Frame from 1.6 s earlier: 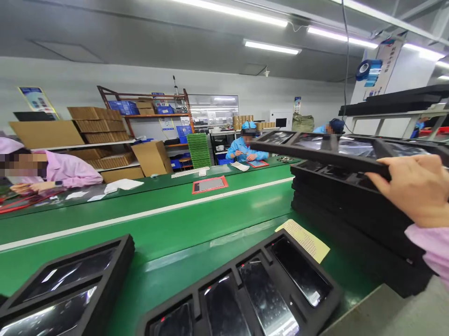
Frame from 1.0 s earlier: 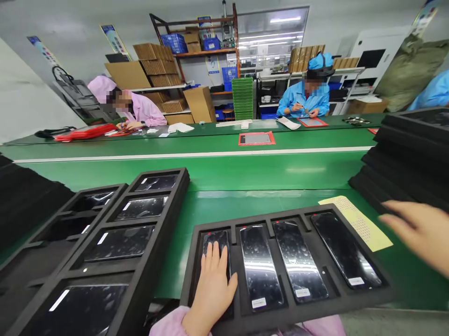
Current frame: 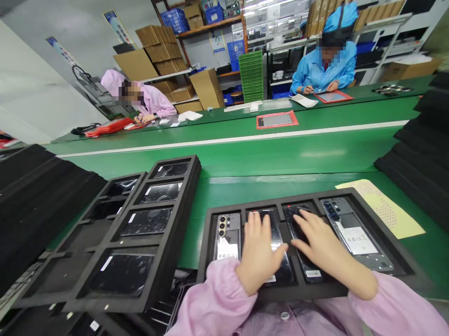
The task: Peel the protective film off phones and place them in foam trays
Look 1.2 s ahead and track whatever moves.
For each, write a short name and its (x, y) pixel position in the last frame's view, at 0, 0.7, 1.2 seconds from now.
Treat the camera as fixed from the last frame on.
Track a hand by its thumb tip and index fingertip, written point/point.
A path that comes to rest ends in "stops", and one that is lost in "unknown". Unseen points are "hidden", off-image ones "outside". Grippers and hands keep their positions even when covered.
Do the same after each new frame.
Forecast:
phone with gold camera rings: (270, 246) (263, 245) (280, 238)
phone with blue camera rings: (309, 243) (322, 238) (308, 242)
left hand: (278, 243)/(265, 217) (247, 236)/(255, 231) (285, 292)/(281, 255)
right hand: (300, 233)/(296, 217) (332, 225)/(321, 214) (390, 240)/(380, 230)

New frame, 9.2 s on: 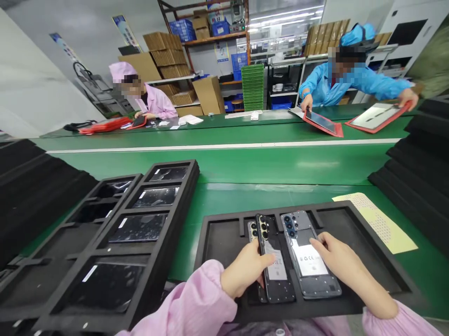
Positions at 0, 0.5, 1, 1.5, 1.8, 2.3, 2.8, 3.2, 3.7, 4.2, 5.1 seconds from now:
phone with gold camera rings: (274, 259) (270, 260) (258, 262) (277, 297) (273, 291) (270, 252) (273, 258) (271, 261) (273, 258) (281, 269) (273, 312)
phone with gold camera rings: (257, 261) (269, 263) (257, 258) (284, 297) (280, 295) (273, 258) (281, 261) (282, 276) (285, 269) (298, 274) (278, 322)
phone with blue camera rings: (303, 259) (306, 259) (273, 261) (277, 278) (272, 274) (270, 241) (271, 259) (269, 268) (271, 263) (279, 266) (274, 300)
phone with blue camera rings: (309, 254) (310, 254) (275, 261) (270, 269) (269, 265) (268, 235) (265, 258) (262, 261) (264, 258) (265, 261) (271, 288)
left hand: (272, 256)/(272, 248) (269, 243)/(261, 248) (258, 236)/(267, 238) outside/(238, 238) (277, 333)/(247, 244) (271, 275)/(252, 225) (261, 216)/(261, 210) (263, 208)/(271, 213) (266, 210)/(271, 214) (264, 210)/(268, 213) (274, 310)/(266, 279)
right hand: (313, 238)/(323, 252) (308, 241)/(307, 236) (275, 247)/(276, 229) (269, 281)/(286, 234) (266, 279)/(268, 247) (271, 270)/(270, 251) (270, 262)/(272, 235) (279, 249)/(268, 237) (283, 250)/(270, 232) (283, 262)/(262, 269) outside/(273, 289)

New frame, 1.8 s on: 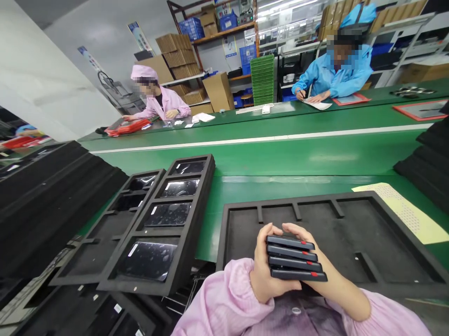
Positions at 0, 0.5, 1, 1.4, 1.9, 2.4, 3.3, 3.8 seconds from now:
phone with gold camera rings: (295, 264) (289, 233) (292, 240) (291, 242) (292, 239) (301, 247) (297, 277) (301, 296)
phone with gold camera rings: (298, 275) (290, 244) (298, 247) (299, 260) (302, 254) (316, 258) (298, 297) (304, 314)
phone with blue camera rings: (292, 254) (288, 225) (288, 243) (287, 251) (289, 246) (298, 247) (296, 274) (300, 291)
phone with blue camera rings: (290, 243) (287, 218) (284, 240) (282, 242) (283, 239) (286, 241) (295, 258) (297, 270)
left hand: (301, 296)/(269, 224) (294, 248)/(271, 208) (279, 202)/(278, 197) (281, 195)/(288, 200) (283, 197)/(289, 201) (283, 195)/(286, 198) (297, 279)/(289, 253) (295, 289)/(287, 262)
right hand: (287, 256)/(288, 228) (290, 250)/(288, 233) (290, 243)/(290, 221) (298, 232)/(286, 222) (301, 233)/(288, 217) (303, 242)/(283, 247) (310, 301)/(298, 258) (318, 331)/(301, 272)

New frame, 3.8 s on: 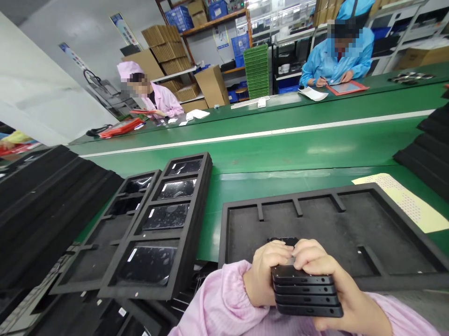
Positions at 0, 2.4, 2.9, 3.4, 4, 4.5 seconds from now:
phone with gold camera rings: (306, 299) hidden (292, 262) (301, 280) (301, 283) (303, 287)
phone with gold camera rings: (309, 310) hidden (296, 269) (304, 290) (304, 293) (307, 299)
phone with blue camera rings: (304, 289) hidden (290, 255) (300, 270) (299, 273) (301, 277)
phone with blue camera rings: (301, 272) hidden (288, 245) (296, 251) (294, 257) (296, 260)
right hand: outside/(305, 275) (407, 195)/(408, 196) unknown

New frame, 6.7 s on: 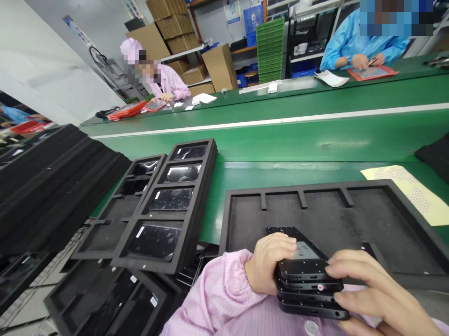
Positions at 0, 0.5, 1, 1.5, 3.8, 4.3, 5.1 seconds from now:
phone with gold camera rings: (310, 298) (310, 296) (307, 293) (305, 284) hidden hidden (316, 253)
phone with gold camera rings: (313, 310) (312, 308) (310, 305) (309, 294) hidden hidden (317, 262)
phone with blue camera rings: (309, 287) (309, 285) (306, 281) (301, 272) outside hidden hidden
phone with blue camera rings: (301, 255) (304, 254) (302, 252) (294, 248) hidden hidden (313, 242)
small round sticker: (320, 287) (319, 285) (318, 282) (308, 272) hidden hidden hidden
left hand: (297, 284)/(298, 258) (297, 279)/(298, 255) (283, 327)/(300, 254) (291, 271)/(294, 239) outside unknown
right hand: (340, 306)/(341, 303) (340, 304)/(342, 304) (333, 301)/(332, 294) (328, 288)/(320, 276) unknown

